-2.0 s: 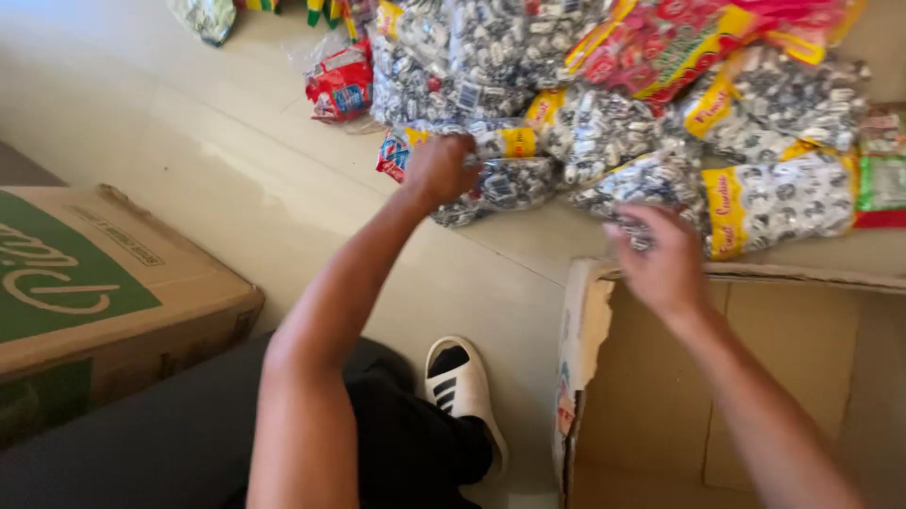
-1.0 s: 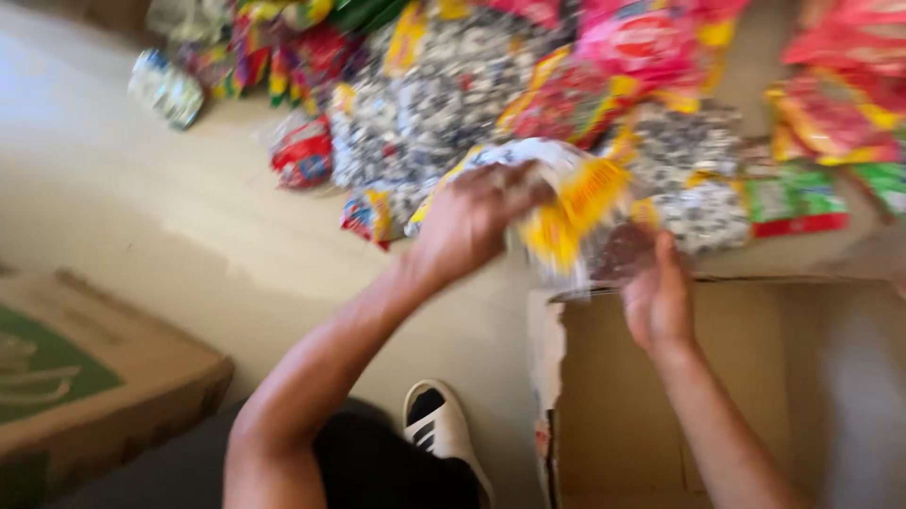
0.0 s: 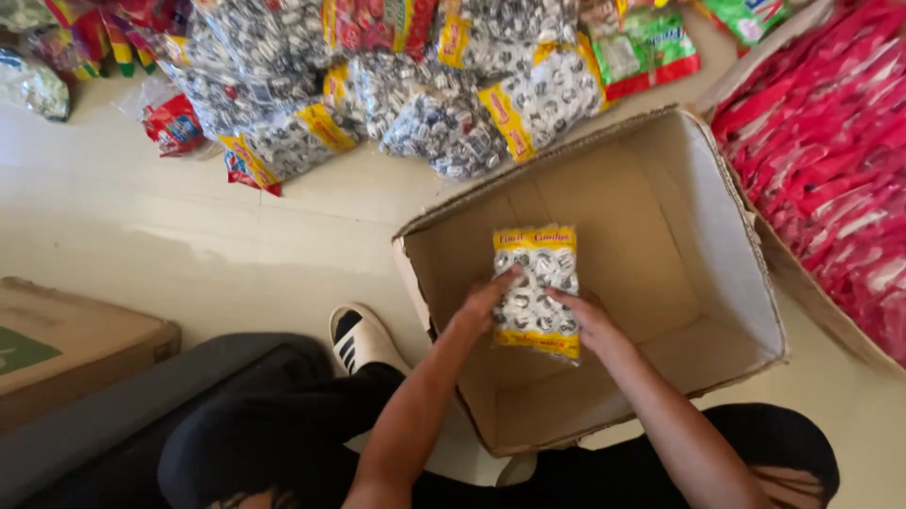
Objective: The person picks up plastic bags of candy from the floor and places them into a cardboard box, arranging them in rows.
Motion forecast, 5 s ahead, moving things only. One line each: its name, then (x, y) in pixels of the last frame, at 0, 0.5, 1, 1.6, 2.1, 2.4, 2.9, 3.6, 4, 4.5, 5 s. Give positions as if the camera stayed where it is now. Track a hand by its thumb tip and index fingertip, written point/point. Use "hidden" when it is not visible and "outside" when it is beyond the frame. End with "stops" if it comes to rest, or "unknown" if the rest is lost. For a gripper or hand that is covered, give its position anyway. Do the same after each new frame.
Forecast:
yellow-edged bag of black-and-white candy: (537, 291) (495, 254) (473, 271) (440, 241) (444, 256) (451, 240) (462, 241) (496, 234) (495, 234) (521, 212) (519, 207)
left hand: (518, 278)/(520, 274) (499, 253)/(479, 224) (465, 240)/(444, 244) (445, 239)/(402, 224) (412, 246)/(372, 229) (417, 213)/(400, 191) (431, 209)/(409, 185) (445, 201)/(420, 174) (447, 203)/(420, 174) (453, 201)/(423, 176) (506, 217)/(473, 192)
right hand: (548, 294)/(540, 289) (524, 264)/(515, 258) (492, 283)/(503, 260) (451, 267)/(452, 240) (448, 258)/(443, 229) (450, 243)/(446, 216) (475, 226)/(488, 206) (486, 210)/(516, 207) (483, 217)/(507, 204) (514, 202)/(510, 198) (547, 192)/(576, 178)

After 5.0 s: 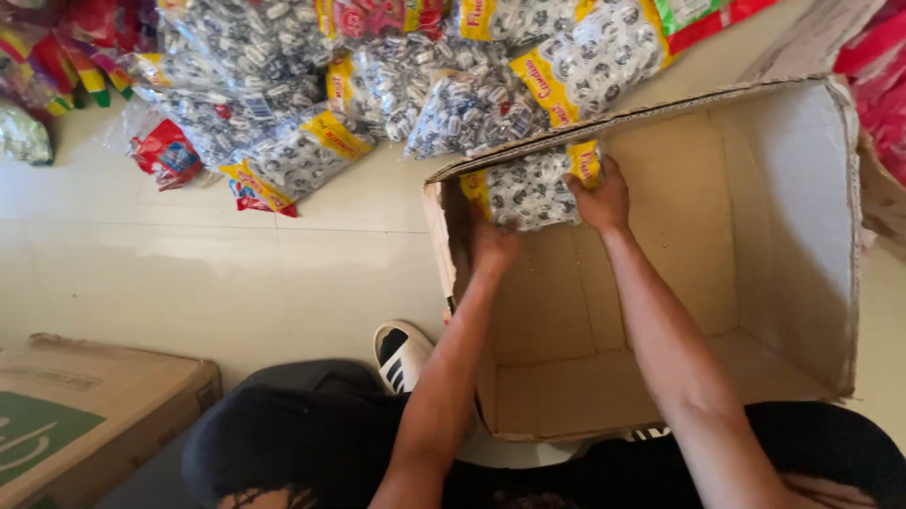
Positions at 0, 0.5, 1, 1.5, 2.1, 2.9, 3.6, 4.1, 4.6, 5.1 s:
yellow-edged bag of black-and-white candy: (532, 188) (600, 177) (625, 159) (621, 160) (597, 165) (648, 176) stops
yellow-edged bag of black-and-white candy: (467, 115) (467, 115) (467, 115) (467, 115) (467, 115) (467, 115) (456, 111) outside (667, 78) (541, 244)
left hand: (523, 213)/(482, 188) (551, 194)/(540, 200) (561, 175)/(557, 171) (581, 168)/(560, 157) (542, 194)/(518, 216) (443, 122)/(421, 84) (455, 115)/(452, 83) (446, 47)/outside (531, 194)/(545, 104) (505, 227)/(526, 218)
right hand: (567, 176)/(600, 155) (654, 151)/(668, 144) (644, 180)/(662, 141) (641, 170)/(672, 126) (620, 185)/(654, 137) (577, 182)/(592, 186) (459, 135)/(446, 103) outside (708, 103)/(719, 9) (588, 291)/(565, 270)

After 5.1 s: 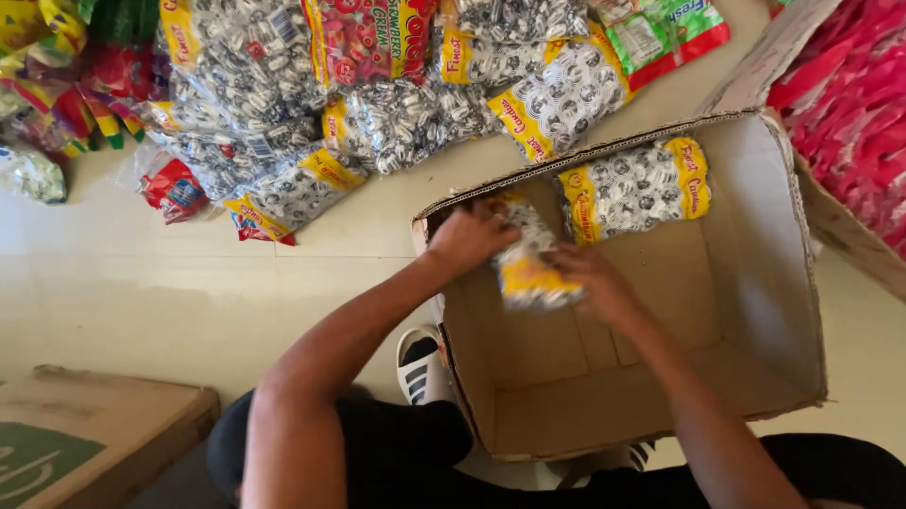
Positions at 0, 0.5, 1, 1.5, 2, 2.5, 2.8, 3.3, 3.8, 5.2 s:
yellow-edged bag of black-and-white candy: (634, 189) (634, 189) (634, 189) (634, 189) (636, 176) (548, 242) (550, 237) (559, 233) (530, 247) (530, 247)
yellow-edged bag of black-and-white candy: (527, 254) (490, 257) (478, 256) (481, 253) (489, 254) (488, 258) (484, 256) (483, 255) (465, 265) (465, 265)
left hand: (492, 239)/(512, 231) (516, 250)/(526, 216) (507, 255)/(508, 209) (511, 216)/(512, 195) (505, 217)/(487, 211) (503, 216)/(489, 197) (511, 210)/(506, 200) (547, 244)/(542, 203) (512, 238)/(525, 207) (318, 205)/(290, 167)
right hand: (573, 299)/(550, 278) (516, 272)/(524, 242) (505, 273)/(509, 239) (572, 237)/(568, 234) (610, 188)/(645, 200) (556, 275)/(558, 240) (559, 232)/(586, 204) (548, 228)/(581, 196) (546, 231)/(563, 197) (347, 197)/(328, 150)

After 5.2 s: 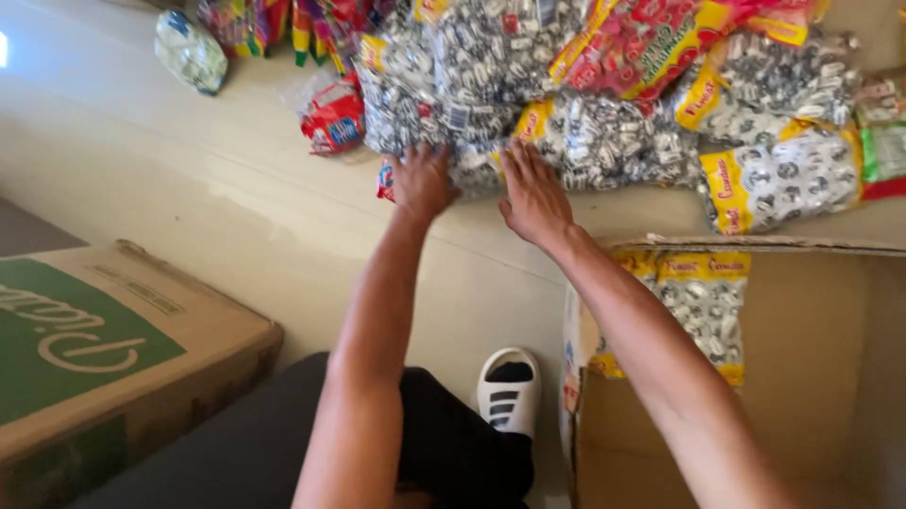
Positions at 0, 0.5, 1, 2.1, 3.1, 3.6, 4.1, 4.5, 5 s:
yellow-edged bag of black-and-white candy: (467, 170) (481, 190) (810, 105) (746, 351) (783, 352) (790, 356) (788, 371) stops
yellow-edged bag of black-and-white candy: (623, 141) (623, 141) (623, 141) (623, 141) (623, 141) (623, 141) (623, 141) (595, 146) (621, 149)
left hand: (456, 192)/(444, 143) (467, 181)/(488, 175) (799, 32)/outside (722, 319)/(706, 306) (774, 342)/(783, 299) (761, 353)/(777, 304) (660, 164)/(630, 137) (562, 158)/(531, 146) (598, 174)/(579, 165)
right hand: (499, 201)/(505, 146) (496, 211)/(495, 174) (822, 201)/(843, 109) (787, 335)/(788, 320) (728, 382)/(770, 343) (738, 384)/(782, 344) (792, 293)/(783, 234) (593, 151)/(601, 138) (605, 130)/(598, 124)

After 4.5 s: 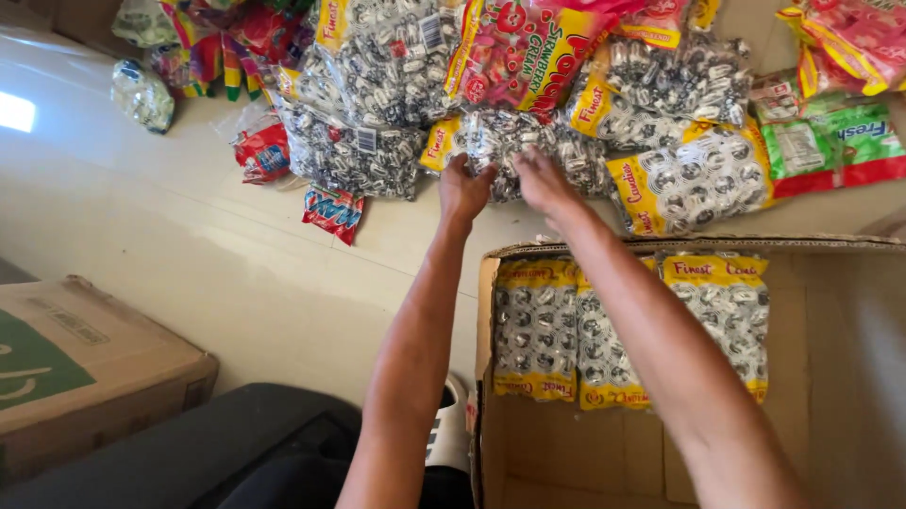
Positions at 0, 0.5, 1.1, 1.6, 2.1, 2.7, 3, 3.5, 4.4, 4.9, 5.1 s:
yellow-edged bag of black-and-white candy: (527, 153) (533, 148) (738, 198) (727, 354) (694, 382) (712, 317) (729, 318) (742, 317) (754, 314) (715, 331) (715, 331)
left hand: (496, 165)/(472, 158) (515, 170)/(501, 165) (815, 386)/(810, 353) (751, 333)/(739, 299) (722, 361)/(711, 324) (765, 304)/(766, 273) (819, 343)/(841, 296) (838, 326)/(851, 269) (768, 347)/(798, 298) (782, 233)/(777, 191) (661, 158)/(641, 139)
right hand: (518, 155)/(531, 145) (508, 128)/(509, 127) (822, 245)/(811, 218) (821, 468)/(814, 414) (759, 456)/(757, 438) (758, 374)/(746, 365) (723, 387)/(796, 397) (748, 383)/(781, 369) (764, 358)/(818, 315) (780, 350)/(769, 311) (791, 234)/(789, 202)

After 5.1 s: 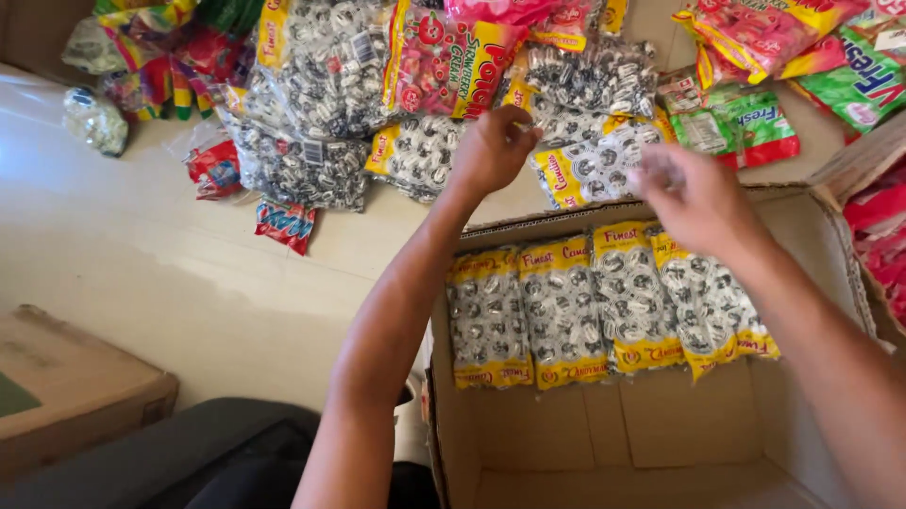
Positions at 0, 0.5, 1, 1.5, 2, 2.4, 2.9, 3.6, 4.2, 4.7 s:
yellow-edged bag of black-and-white candy: (602, 164) (580, 164) (580, 171) (552, 102) (739, 192) (706, 393) (713, 423) (715, 421) (709, 419) (694, 415)
left hand: (539, 132)/(526, 120) (550, 193)/(537, 150) (550, 167)/(550, 159) (543, 87)/(552, 72) (669, 302)/(637, 206) (659, 405)/(667, 354) (685, 433)/(686, 409) (699, 439)/(700, 411) (657, 436)/(665, 379) (664, 483)/(692, 440)
right hand: (635, 180)/(641, 158) (577, 207)/(581, 131) (585, 206)/(574, 152) (548, 123)/(555, 104) (752, 192)/(801, 145) (747, 364)/(737, 322) (759, 374)/(756, 347) (738, 372)/(776, 332) (759, 439)/(792, 436) (698, 457)/(683, 380)

